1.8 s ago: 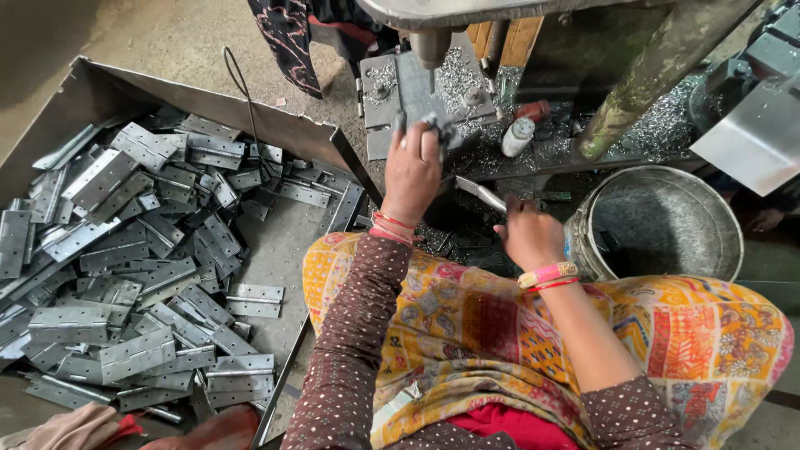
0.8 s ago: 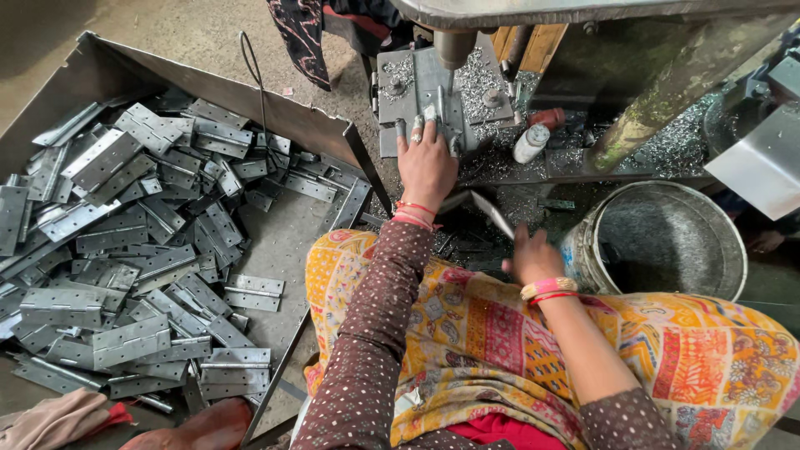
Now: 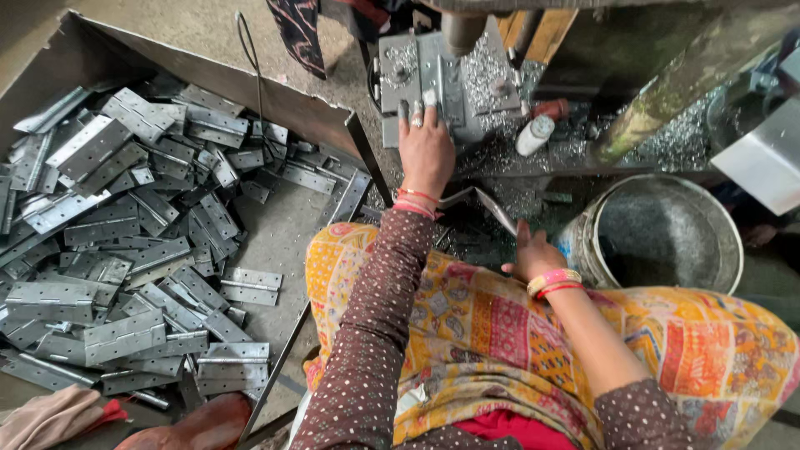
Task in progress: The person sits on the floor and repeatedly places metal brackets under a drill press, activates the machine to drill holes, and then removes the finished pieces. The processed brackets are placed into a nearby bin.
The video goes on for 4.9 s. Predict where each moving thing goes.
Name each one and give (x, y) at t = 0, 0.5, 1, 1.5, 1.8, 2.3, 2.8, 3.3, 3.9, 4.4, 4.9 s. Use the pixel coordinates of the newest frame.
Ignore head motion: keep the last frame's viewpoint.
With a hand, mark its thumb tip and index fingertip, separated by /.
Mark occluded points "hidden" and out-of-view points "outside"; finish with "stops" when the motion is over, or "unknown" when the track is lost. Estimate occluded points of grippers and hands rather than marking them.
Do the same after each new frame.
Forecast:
bent metal drill press lever: (490, 205) (492, 200) (495, 211) (501, 182) (508, 176) (533, 172) (510, 183) (505, 185) (510, 190) (504, 199) (506, 204)
steel hinge with holes: (440, 90) (443, 65) (443, 60) (456, 54) (456, 54) (456, 54) (456, 54) (456, 54) (456, 54) (456, 54) hidden
steel hinge with holes: hidden hidden hidden hidden hidden (274, 201) (292, 182) (447, 119) (469, 107) (465, 114) (463, 91)
left hand: (444, 133)/(440, 126) (449, 127)/(446, 126) (441, 109)/(441, 113) (301, 172)/(296, 155) (233, 202)/(220, 195) (270, 225)/(256, 206) (279, 208)/(271, 191) (447, 157)/(437, 129) (472, 143)/(464, 123) (470, 149)/(463, 136) (466, 134)/(459, 130)
right hand: (504, 270)/(523, 221) (504, 265)/(526, 217) (505, 273)/(529, 225) (537, 225)/(552, 201) (551, 225)/(561, 201) (576, 224)/(588, 205) (540, 228)/(558, 203) (533, 231)/(547, 202) (533, 238)/(549, 209) (525, 259)/(546, 217) (520, 267)/(544, 215)

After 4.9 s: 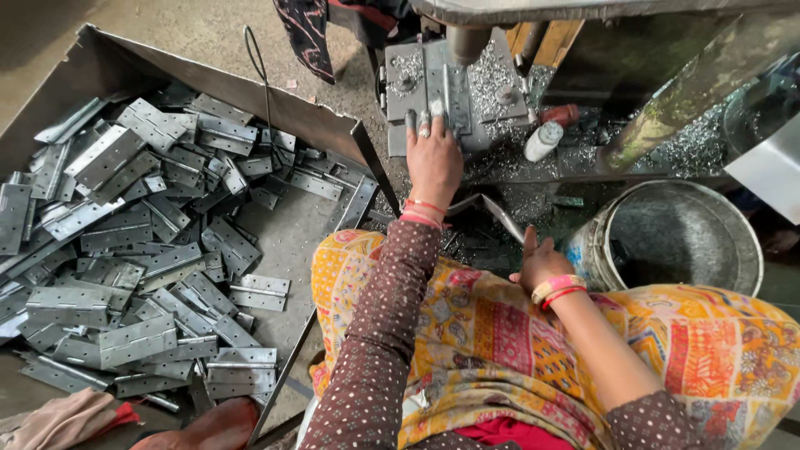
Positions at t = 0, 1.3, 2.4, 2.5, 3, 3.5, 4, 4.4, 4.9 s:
bent metal drill press lever: (495, 210) (494, 198) (501, 191) (497, 191) (490, 207) (492, 207) (494, 207) (494, 211) (505, 184)
steel hinge with holes: (448, 99) (446, 83) (454, 124) (457, 119) (446, 115) (444, 100) (449, 78) (446, 66) (449, 61)
left hand: (451, 142)/(445, 137) (444, 123)/(443, 131) (462, 156)/(448, 135) (460, 156)/(450, 133) (447, 147)/(440, 131) (445, 138)/(442, 128) (453, 129)/(450, 119) (441, 115)/(441, 115) (280, 179)/(279, 178)
right hand: (510, 273)/(534, 221) (515, 246)/(536, 204) (517, 227)/(534, 190) (518, 234)/(532, 199) (510, 264)/(531, 231) (509, 269)/(533, 223) (508, 269)/(532, 222) (511, 273)/(531, 223) (541, 228)/(558, 207)

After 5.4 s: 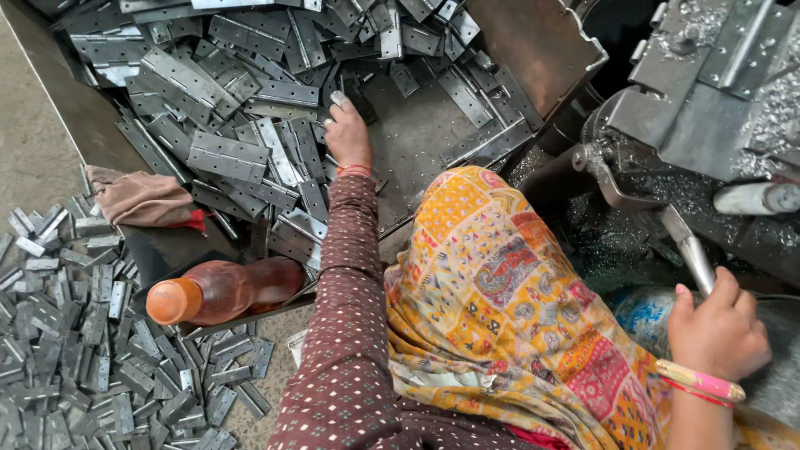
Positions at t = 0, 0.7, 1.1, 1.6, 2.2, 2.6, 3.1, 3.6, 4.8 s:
bent metal drill press lever: (675, 225) (677, 250) (652, 245) (658, 237) (657, 238) (647, 254) (663, 243) stops
steel hinge with holes: (355, 99) (747, 176) (742, 156) (736, 154) (731, 151) (737, 160) (746, 158) (746, 156) (765, 122)
left hand: (346, 112)/(336, 99) (677, 180)/(678, 139) (661, 171)/(662, 152) (659, 172)/(659, 158) (657, 174)/(654, 161) (664, 182)/(670, 151) (678, 194)/(670, 163) (666, 179)/(674, 153) (681, 152)/(674, 148)
right hand: (683, 298)/(719, 289) (667, 305)/(710, 290) (640, 308)/(679, 293) (641, 302)/(687, 293) (638, 300)/(688, 288) (623, 321)/(676, 304) (645, 308)/(695, 298) (644, 312)/(695, 300) (634, 314)/(690, 294)

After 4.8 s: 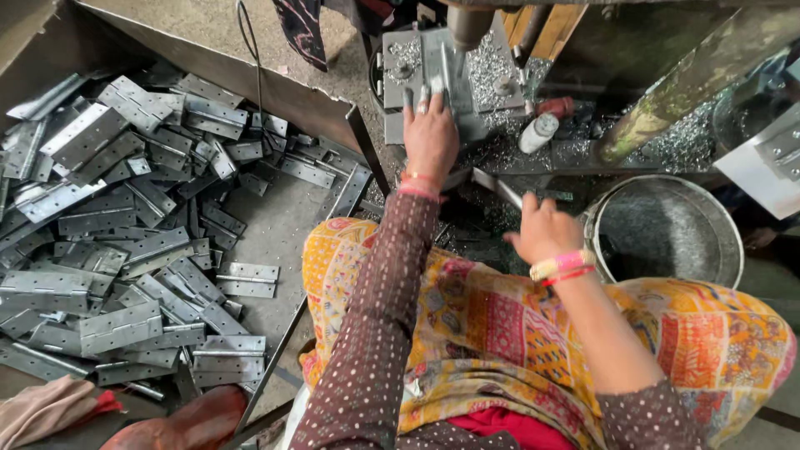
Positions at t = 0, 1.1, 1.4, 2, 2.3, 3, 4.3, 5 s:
bent metal drill press lever: (490, 183) (487, 185) (500, 180) (494, 177) (488, 179) (484, 194) (484, 176) (496, 163)
steel hinge with holes: (445, 77) (436, 53) (476, 133) (418, 91) (443, 114) (444, 97) (436, 48) (437, 46)
left hand: (447, 115)/(446, 115) (435, 96)/(437, 101) (461, 163)/(457, 147) (425, 120)/(415, 92) (445, 147)/(425, 120) (443, 130)/(435, 105) (437, 98)/(437, 102) (285, 207)/(282, 190)
right hand: (508, 244)/(535, 205) (505, 239)/(527, 194) (508, 213)/(533, 170) (511, 210)/(533, 170) (509, 212)/(526, 176) (501, 252)/(525, 215) (501, 239)/(528, 203) (537, 214)/(548, 185)

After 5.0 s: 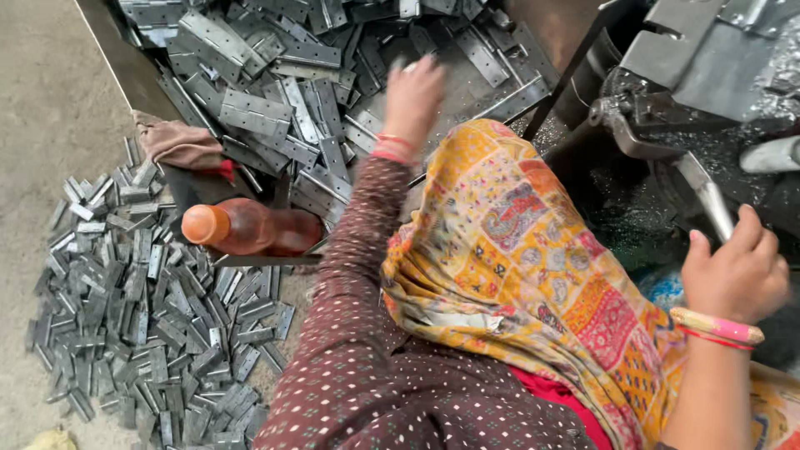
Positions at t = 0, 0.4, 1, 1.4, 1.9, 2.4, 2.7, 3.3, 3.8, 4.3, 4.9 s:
bent metal drill press lever: (694, 172) (704, 167) (697, 160) (687, 177) (687, 188) (676, 186) (678, 188) (642, 202) (641, 207) (649, 200) (639, 207)
steel hinge with holes: (362, 131) (401, 104) (418, 116) (425, 121) (727, 73) (744, 78) (738, 76) (738, 61) (739, 46) (756, 17) outside
left hand: (435, 94)/(443, 74) (389, 104)/(388, 102) (411, 84)/(405, 66) (418, 102)/(430, 91) (652, 103)/(647, 72) (689, 124)/(676, 98) (682, 136)/(673, 122) (674, 107)/(666, 102) (685, 90)/(675, 90) (696, 79)/(683, 85) (691, 48)/(679, 55)
right hand: (698, 251)/(742, 229) (716, 250)/(755, 230) (710, 241)/(741, 222) (684, 237)/(725, 220) (680, 241)/(718, 221) (676, 240)/(711, 222) (677, 240)/(712, 226) (621, 272)/(676, 243) (616, 276)/(673, 238) (620, 266)/(689, 237) (603, 282)/(671, 239)

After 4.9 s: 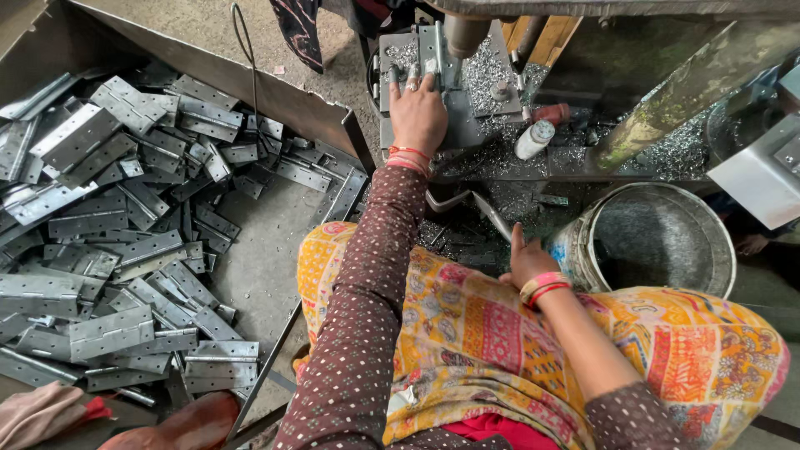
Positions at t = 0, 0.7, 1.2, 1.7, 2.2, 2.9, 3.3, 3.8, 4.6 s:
bent metal drill press lever: (485, 206) (510, 187) (494, 184) (485, 185) (484, 193) (483, 190) (487, 198) (482, 197) (503, 166)
steel hinge with holes: (438, 55) (469, 148) (436, 103) (441, 105) (440, 101) (439, 73) (442, 73) (423, 50) (449, 38)
left hand: (436, 95)/(435, 101) (464, 169)/(463, 155) (442, 127)/(436, 105) (454, 144)/(445, 132) (445, 140)/(439, 135) (446, 119)/(443, 121) (444, 115)/(441, 121) (432, 108)/(430, 116) (165, 191)/(140, 180)
right hand: (497, 275)/(519, 217) (511, 214)/(536, 176) (512, 217)/(530, 179) (506, 228)/(520, 197) (501, 248)/(524, 217) (501, 246)/(526, 217) (503, 260)/(529, 224) (496, 254)/(511, 220) (552, 216)/(561, 200)

